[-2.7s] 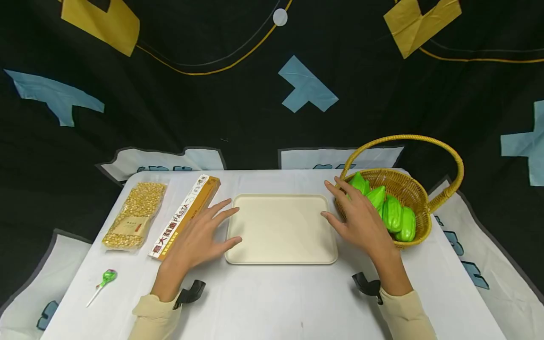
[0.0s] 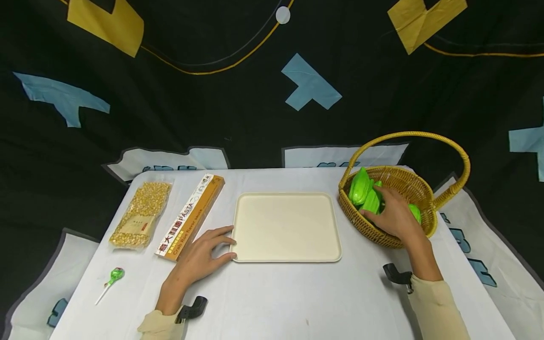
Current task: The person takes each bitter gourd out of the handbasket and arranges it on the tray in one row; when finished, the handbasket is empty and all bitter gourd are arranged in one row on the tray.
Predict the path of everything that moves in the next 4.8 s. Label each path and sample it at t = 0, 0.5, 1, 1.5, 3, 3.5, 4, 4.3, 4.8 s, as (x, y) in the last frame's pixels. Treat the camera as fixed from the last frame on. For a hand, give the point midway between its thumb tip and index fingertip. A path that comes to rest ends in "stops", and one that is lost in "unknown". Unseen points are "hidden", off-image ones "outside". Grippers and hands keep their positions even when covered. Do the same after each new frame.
green bitter gourd: (371, 202) (370, 200) (371, 200) (380, 201) (336, 196) (322, 198) (318, 203) (318, 206) (317, 209)
right hand: (360, 199) (360, 197) (360, 196) (371, 195) (328, 193) (314, 195) (311, 199) (309, 202) (308, 205)

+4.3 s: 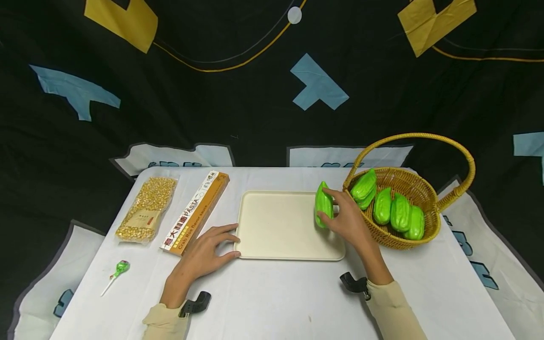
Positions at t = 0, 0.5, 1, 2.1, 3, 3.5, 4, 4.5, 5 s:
right hand: (314, 201) (313, 204) (311, 205) (314, 204) (318, 197) (333, 189) (346, 185) (356, 184) (360, 182)

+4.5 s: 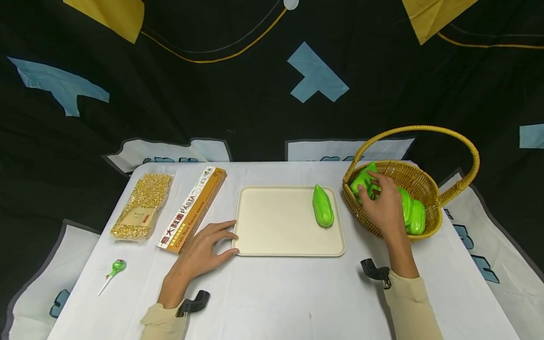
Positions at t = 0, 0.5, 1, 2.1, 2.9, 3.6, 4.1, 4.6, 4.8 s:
green bitter gourd: (364, 178) (363, 179) (363, 178) (363, 178) (368, 179) (371, 180) (366, 183) (360, 191) (354, 192)
right hand: (356, 179) (361, 178) (361, 176) (359, 175) (364, 175) (367, 176) (361, 179) (355, 188) (348, 189)

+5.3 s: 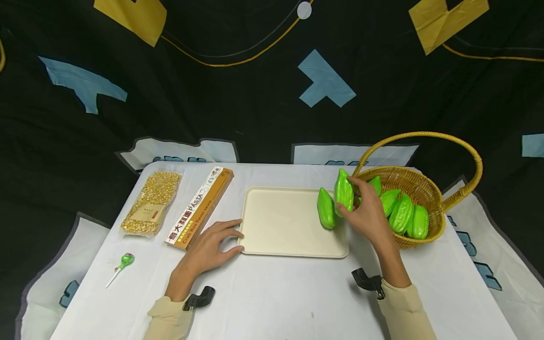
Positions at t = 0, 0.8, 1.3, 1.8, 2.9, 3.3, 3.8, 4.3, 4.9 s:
green bitter gourd: (343, 193) (321, 197) (312, 201) (308, 202) (304, 206) (305, 206) (310, 208) stops
right hand: (337, 191) (313, 194) (304, 199) (299, 202) (296, 205) (296, 205) (301, 201) (310, 195) (333, 185)

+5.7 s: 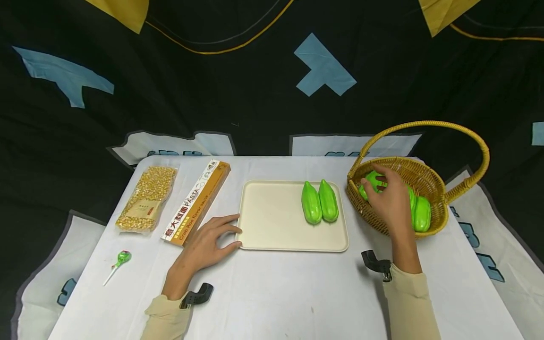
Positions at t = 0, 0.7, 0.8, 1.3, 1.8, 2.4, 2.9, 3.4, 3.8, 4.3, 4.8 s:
green bitter gourd: (411, 202) (411, 202) (411, 202) (411, 202) (402, 209) (396, 208) (393, 206) (395, 205) (403, 204) (402, 197) (395, 197)
right hand: (361, 173) (393, 176) (396, 178) (404, 184) (400, 190) (384, 196) (381, 198) (388, 195) (394, 192) (391, 184) (380, 184)

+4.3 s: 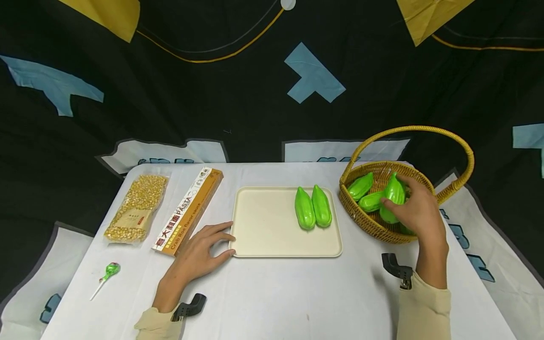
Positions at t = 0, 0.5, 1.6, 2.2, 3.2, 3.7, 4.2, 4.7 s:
green bitter gourd: (392, 199) (384, 199) (348, 198) (319, 200) (292, 204) (285, 203) stops
right hand: (382, 188) (371, 187) (337, 191) (308, 192) (281, 197) (274, 197) stops

